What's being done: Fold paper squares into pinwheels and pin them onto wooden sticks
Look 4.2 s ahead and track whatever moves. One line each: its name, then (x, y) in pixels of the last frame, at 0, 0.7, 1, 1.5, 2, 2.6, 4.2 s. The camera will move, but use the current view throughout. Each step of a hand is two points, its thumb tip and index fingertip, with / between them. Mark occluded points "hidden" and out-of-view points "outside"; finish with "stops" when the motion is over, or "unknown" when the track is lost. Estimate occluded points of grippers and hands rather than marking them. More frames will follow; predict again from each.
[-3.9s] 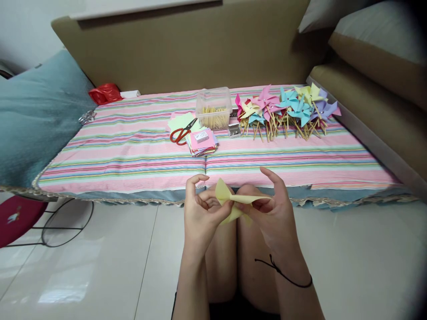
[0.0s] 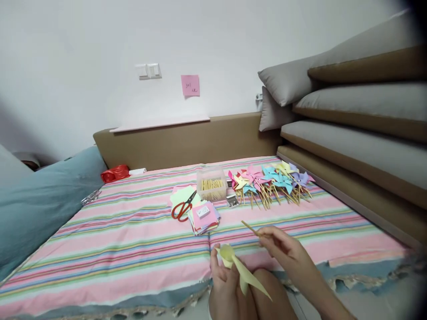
yellow paper pinwheel: (240, 269) outside outside outside outside outside (237, 264)
wooden stick: (252, 229) outside outside outside outside outside (266, 312)
left hand: (231, 260)/(218, 242) outside/(230, 283) outside/(223, 291) outside/(215, 295) outside/(217, 300) outside/(216, 288) (228, 283)/(221, 277)
right hand: (258, 237)/(255, 240) outside outside outside outside outside outside

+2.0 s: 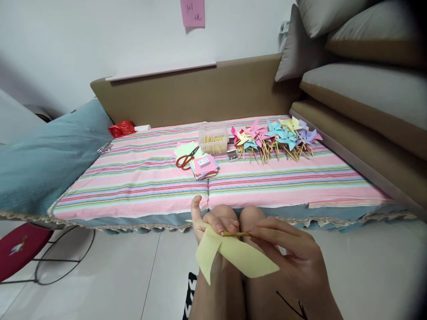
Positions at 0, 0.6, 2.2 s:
yellow paper pinwheel: (230, 250) (231, 234) (220, 186)
wooden stick: (237, 235) (236, 226) (240, 219)
left hand: (211, 229)/(198, 199) (217, 218)/(200, 195) (213, 200)/(209, 199)
right hand: (254, 234)/(246, 238) (252, 227)/(245, 228) (245, 227)/(244, 233)

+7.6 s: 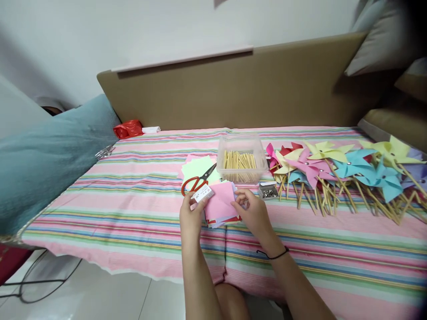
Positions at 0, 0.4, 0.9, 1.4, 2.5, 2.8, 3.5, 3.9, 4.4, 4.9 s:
pink paper square: (221, 202) (233, 181) (270, 177) (283, 191) (276, 199) (274, 196) (278, 200) (276, 197) (271, 194) (272, 200)
small white labeled box: (203, 194) (197, 187) (223, 199) hidden (230, 194) stops
left hand: (206, 195)/(198, 193) (202, 190)/(191, 185) (221, 206)/(216, 193) (233, 177)/(242, 182) (278, 191)/(272, 190) (282, 196)/(272, 190) (281, 193)/(270, 187) (278, 189)/(268, 186) (279, 195)/(265, 185) (278, 201)/(268, 192)
right hand: (233, 202)/(234, 195) (244, 190)/(244, 193) (279, 191)/(278, 191) (297, 195)/(296, 196) (296, 194)/(296, 194) (293, 191)/(295, 192) (298, 194)/(293, 189) (292, 194)/(288, 189) (288, 195)/(290, 188) (282, 198)/(287, 184)

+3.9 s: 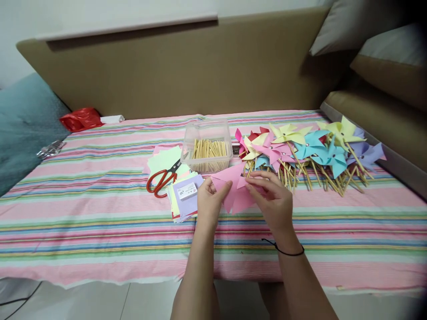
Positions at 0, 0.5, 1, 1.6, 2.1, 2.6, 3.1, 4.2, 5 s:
pink paper square: (236, 188) (233, 186) (235, 191) (234, 188) (233, 189) (234, 192) (237, 197) stops
left hand: (236, 181)/(229, 177) (238, 185)/(227, 176) (238, 192)/(230, 183) (239, 187)/(226, 179) (238, 189)/(227, 179) (220, 180)/(223, 177) (237, 185)/(233, 179) stops
right hand: (250, 184)/(245, 179) (246, 186)/(248, 178) (240, 188)/(248, 173) (240, 186)/(251, 171) (239, 187)/(250, 173) (239, 187)/(249, 175) (239, 188)/(249, 175) (238, 189)/(248, 174) (238, 192)/(247, 175)

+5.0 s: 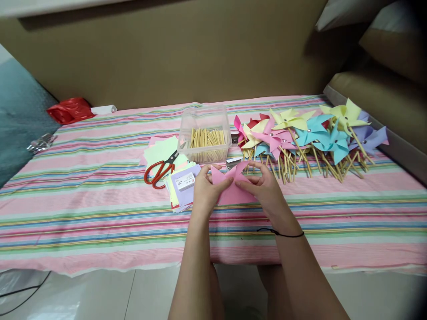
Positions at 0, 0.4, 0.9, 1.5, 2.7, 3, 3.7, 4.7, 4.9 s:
pink paper square: (234, 184) (233, 185) (233, 185) (233, 186) (236, 195) (242, 200) (238, 192) (232, 179) (230, 179)
left hand: (236, 176)/(222, 170) (235, 177)/(222, 170) (236, 179)/(223, 170) (235, 181)/(221, 169) (237, 188)/(223, 170) (241, 196)/(229, 175) (235, 188)/(219, 172) (230, 176)/(208, 167) (228, 174)/(205, 167)
right hand: (236, 180)/(246, 164) (236, 180)/(246, 164) (235, 180)/(245, 164) (235, 182)/(245, 165) (236, 190)/(243, 172) (239, 199)/(240, 178) (242, 178)/(248, 161) (240, 173)/(248, 164) (244, 172)/(246, 167)

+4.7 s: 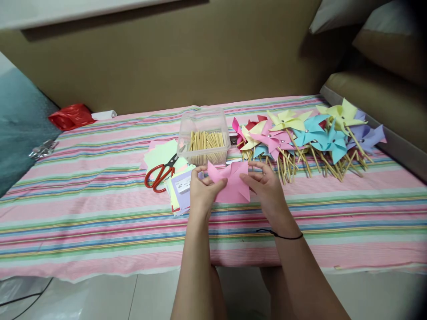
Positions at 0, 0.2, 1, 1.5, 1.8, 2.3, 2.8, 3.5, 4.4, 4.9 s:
left hand: (229, 178)/(208, 170) (228, 177)/(205, 170) (227, 177)/(205, 169) (231, 179)/(209, 169) (233, 178)/(210, 169) (230, 179)/(208, 169) (231, 180)/(211, 170) (234, 183)/(214, 171) (237, 181)/(217, 167) (235, 181)/(217, 166)
right hand: (240, 175)/(247, 165) (243, 173)/(245, 169) (235, 179)/(233, 176) (235, 180)/(233, 178) (235, 178)/(239, 180) (242, 173)/(242, 175) (233, 182)/(242, 178) (234, 183)/(245, 165) (234, 182)/(246, 165) (236, 181)/(249, 166)

